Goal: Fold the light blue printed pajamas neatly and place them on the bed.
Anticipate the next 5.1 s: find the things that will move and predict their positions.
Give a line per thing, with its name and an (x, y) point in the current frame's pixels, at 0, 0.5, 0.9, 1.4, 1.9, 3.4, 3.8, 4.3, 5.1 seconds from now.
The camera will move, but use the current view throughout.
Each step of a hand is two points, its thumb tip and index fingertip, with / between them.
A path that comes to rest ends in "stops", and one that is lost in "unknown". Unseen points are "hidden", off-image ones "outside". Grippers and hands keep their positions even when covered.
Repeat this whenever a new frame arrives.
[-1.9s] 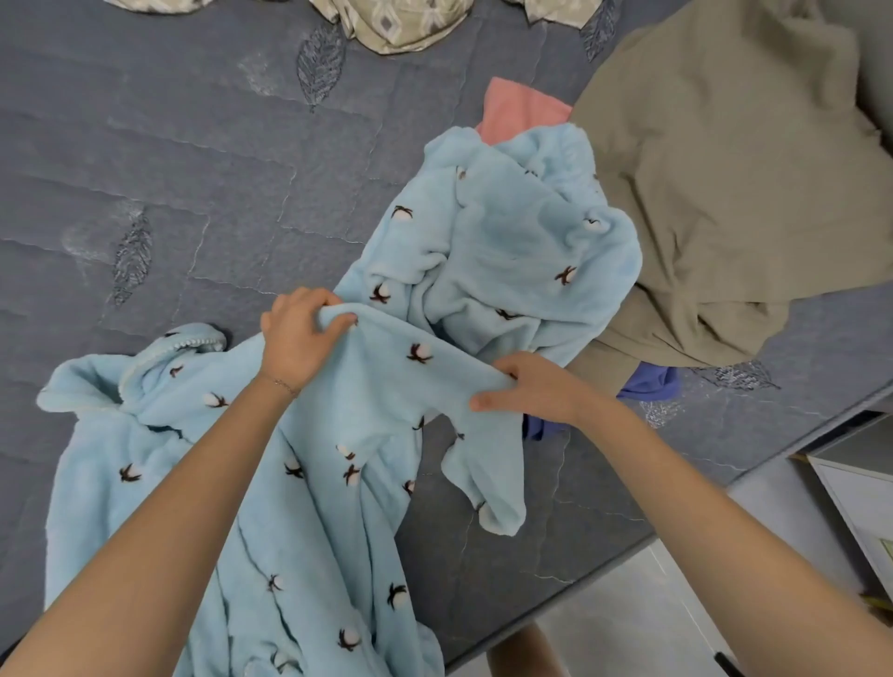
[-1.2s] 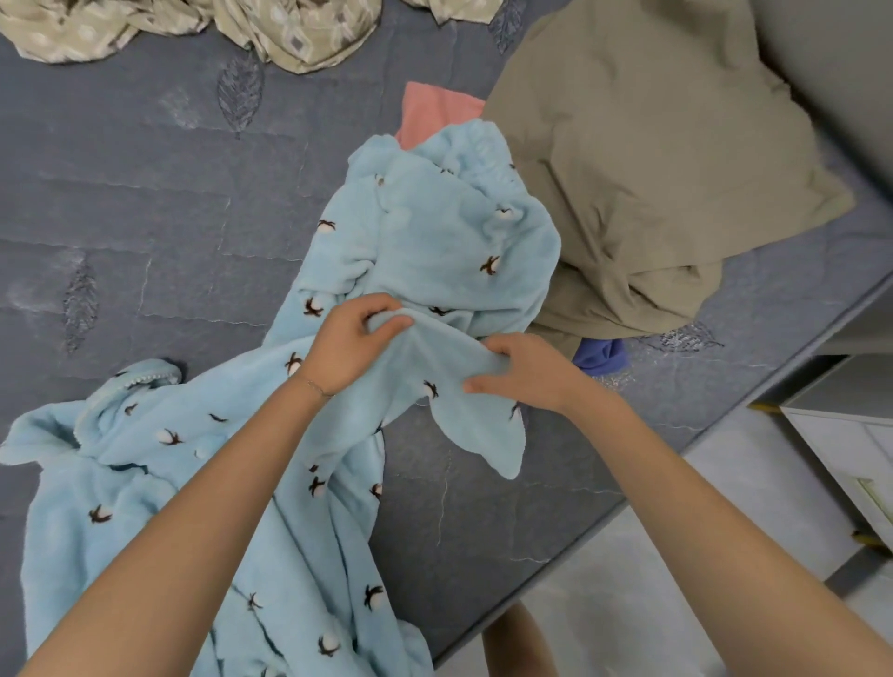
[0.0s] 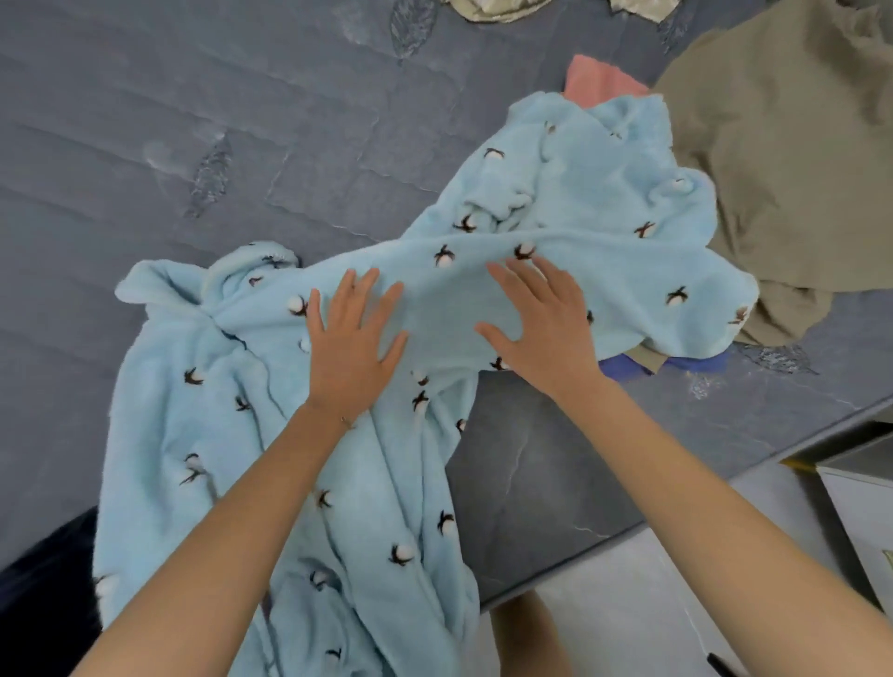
light blue printed pajama top: (314, 468) (264, 482) (245, 492) (200, 503) (218, 509) (172, 493) (169, 501) (144, 529) (21, 612)
left hand: (402, 328)/(393, 286) (199, 435)/(182, 393) (131, 468)/(109, 470) (71, 480)/(45, 512) (120, 503)/(130, 524) (8, 473)/(12, 491) (52, 513)/(20, 539) (42, 605)/(64, 564) outside
right hand: (481, 320)/(497, 273) (265, 408)/(285, 347) (181, 440)/(164, 374) (96, 497)/(52, 440) (111, 508)/(131, 466) (36, 411)/(49, 403) (58, 458)/(54, 447) (18, 496)/(34, 496) outside

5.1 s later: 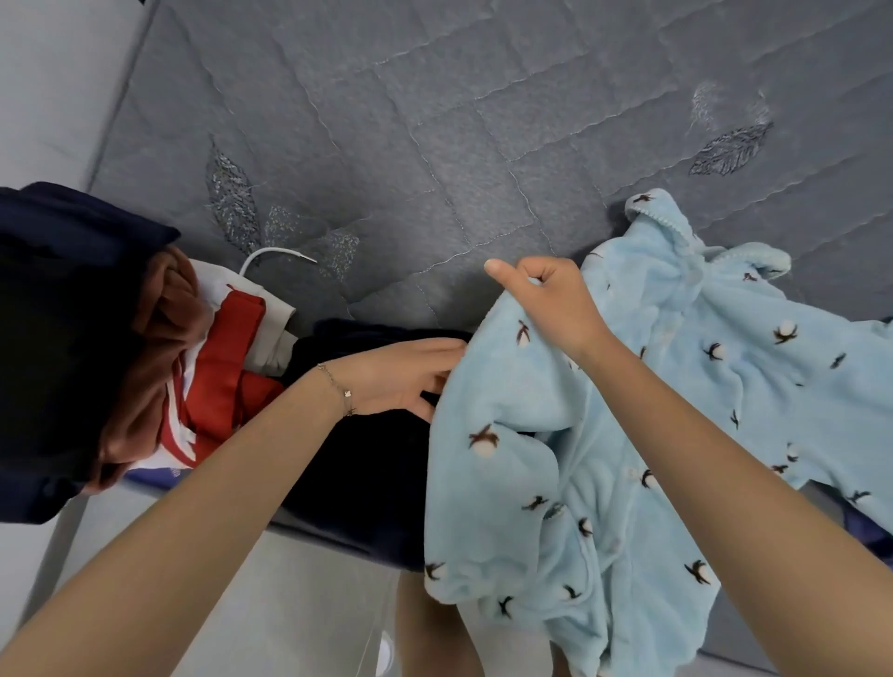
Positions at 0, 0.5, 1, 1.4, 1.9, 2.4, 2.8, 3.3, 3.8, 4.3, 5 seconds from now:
light blue printed pajama top: (635, 447) (629, 431) (612, 427) (604, 425) (609, 411) (605, 388) (638, 376) (652, 411) (656, 428) (660, 439) (672, 455)
left hand: (484, 357)/(495, 367) (423, 281)/(415, 297) (404, 332)/(410, 334) (372, 294)/(357, 301) (337, 181)/(318, 178) (349, 159)/(310, 185) (380, 196)/(366, 165) (515, 302)/(509, 246) (604, 444)/(597, 389) (611, 545)/(594, 487) (650, 624)/(630, 553)
right hand: (486, 264)/(544, 292) (427, 249)/(468, 274) (458, 221)/(491, 252) (478, 216)/(511, 243) (421, 204)/(444, 227) (440, 187)/(460, 217) (459, 210)/(481, 208) (560, 309)/(586, 275) (641, 461)/(667, 414) (662, 562)/(694, 516) (701, 598)/(702, 624)

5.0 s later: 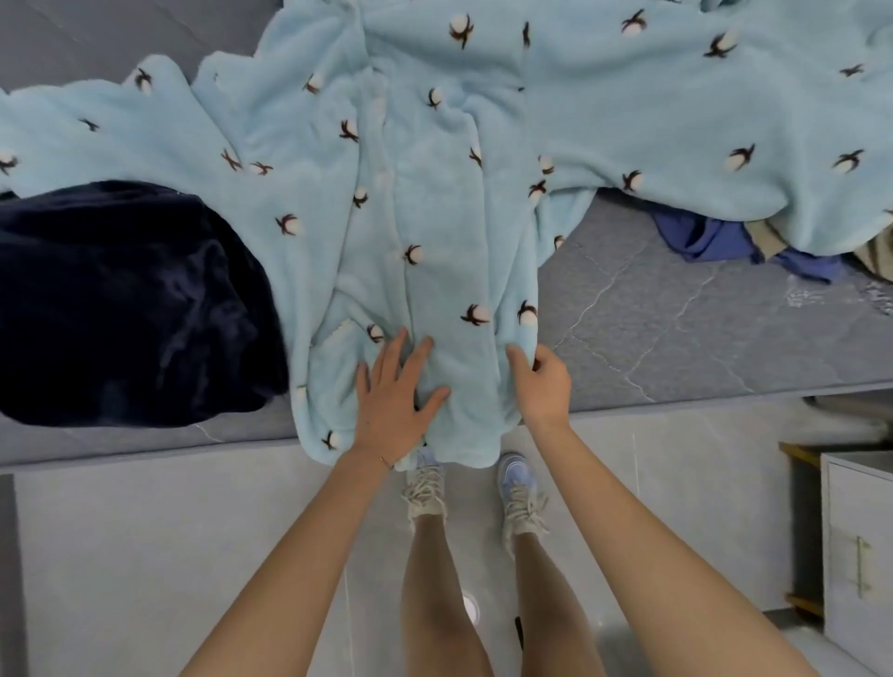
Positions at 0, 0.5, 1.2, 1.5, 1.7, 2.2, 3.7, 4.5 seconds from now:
light blue printed pajama top: (405, 209) (430, 214) (422, 216) (414, 219) (417, 224) (411, 239) (421, 230) (433, 224)
left hand: (446, 384)/(425, 335) (479, 383)/(434, 343) (392, 423)/(345, 409) (376, 427)/(358, 429) (353, 437)/(361, 439) (324, 445)/(305, 460) (434, 397)/(436, 411) (546, 320)/(533, 288)
right hand: (513, 349)/(517, 371) (629, 323)/(633, 356) (554, 375)/(579, 344) (556, 376)/(572, 367) (573, 372)/(585, 379) (599, 363)/(603, 385) (637, 357)/(645, 364) (580, 299)/(589, 284)

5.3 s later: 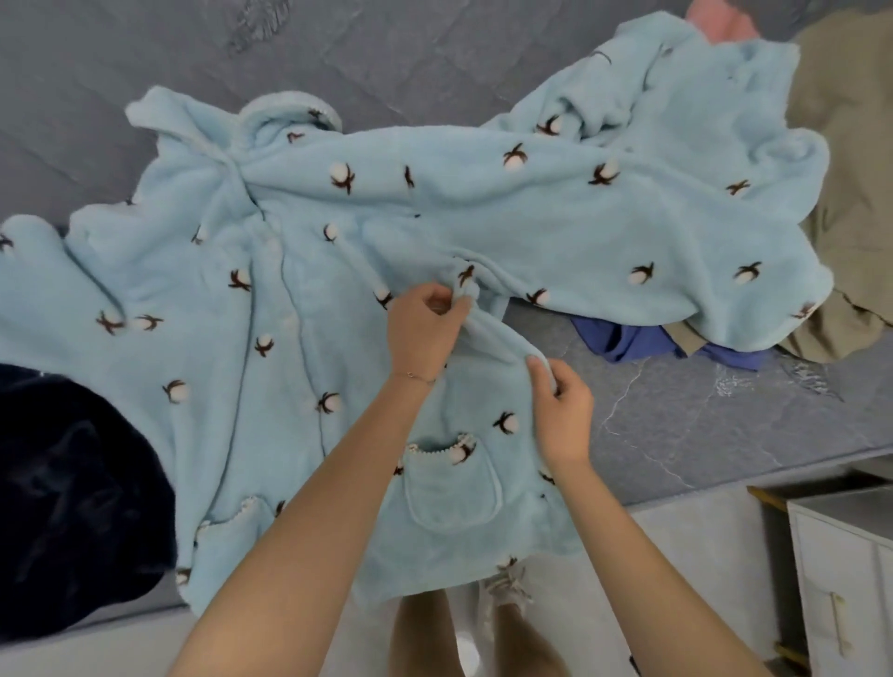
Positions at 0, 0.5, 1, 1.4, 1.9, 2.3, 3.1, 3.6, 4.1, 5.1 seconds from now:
light blue printed pajama top: (321, 356) (322, 347) (358, 322) (380, 310) (407, 297) (355, 319) (279, 356) (289, 358) (234, 365) (106, 352)
left hand: (464, 297)/(456, 305) (476, 311)/(469, 290) (541, 220)/(534, 171) (620, 186)/(603, 169) (610, 127)/(609, 107) (611, 217)/(588, 239) (97, 243)/(88, 247) (101, 289)/(74, 258) (0, 331)/outside outside
right hand: (533, 359)/(545, 397) (547, 325)/(554, 314) (625, 243)/(641, 194) (696, 225)/(706, 223) (707, 214)/(728, 249) (608, 191)/(595, 225) (250, 301)/(283, 253) (272, 324)/(300, 275) (109, 337)/(115, 255) outside

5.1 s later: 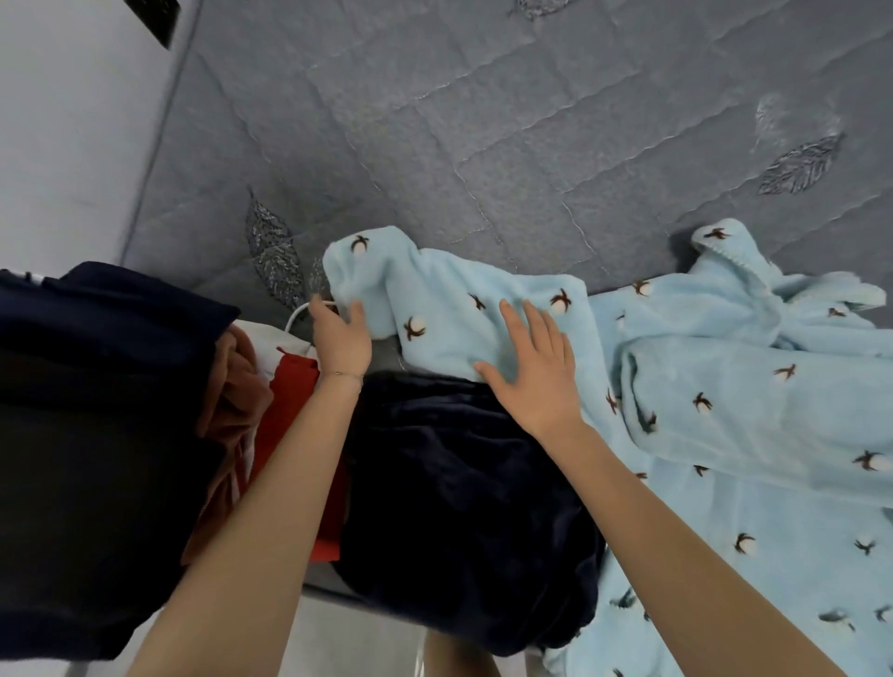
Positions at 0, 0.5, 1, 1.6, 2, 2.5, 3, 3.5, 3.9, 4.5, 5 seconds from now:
light blue printed pajama top: (754, 496) (755, 504) (833, 513) (842, 512) (810, 501) (817, 514) (775, 502) (777, 508) (783, 521) (816, 557) (864, 553)
left hand: (353, 297)/(316, 294) (392, 286)/(383, 267) (662, 361)/(647, 305) outside (803, 452)/(800, 405) (779, 513)/(794, 462) (692, 648)/(677, 585) (637, 654)/(628, 612) (597, 666)/(552, 633) outside/(633, 666) (793, 607)/(760, 548)
right hand: (478, 357)/(508, 301) (461, 340)/(493, 291) (704, 346)/(672, 320) outside outside outside (793, 659)/(818, 601) outside/(885, 636) outside outside outside

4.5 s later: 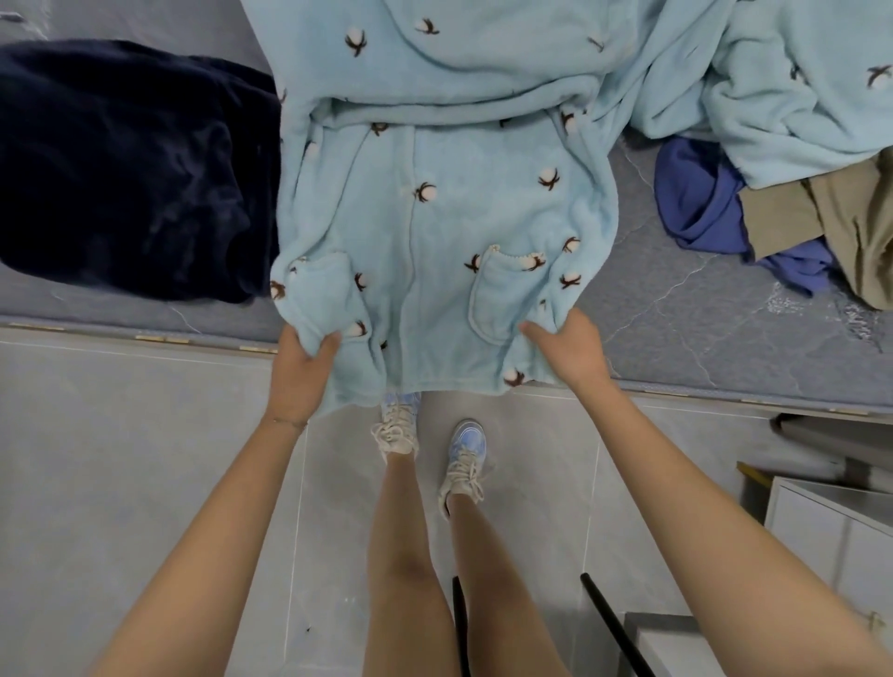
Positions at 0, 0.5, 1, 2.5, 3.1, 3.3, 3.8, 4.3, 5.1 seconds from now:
light blue printed pajama top: (440, 147) (418, 79) (430, 8) (412, 14) outside outside outside outside outside
left hand: (334, 330)/(317, 309) (342, 131)/(340, 111) outside (501, 67)/(496, 2) (489, 53)/outside outside outside (413, 51)/(410, 2) outside
right hand: (525, 321)/(534, 311) (494, 150)/(494, 161) outside outside outside outside outside outside outside

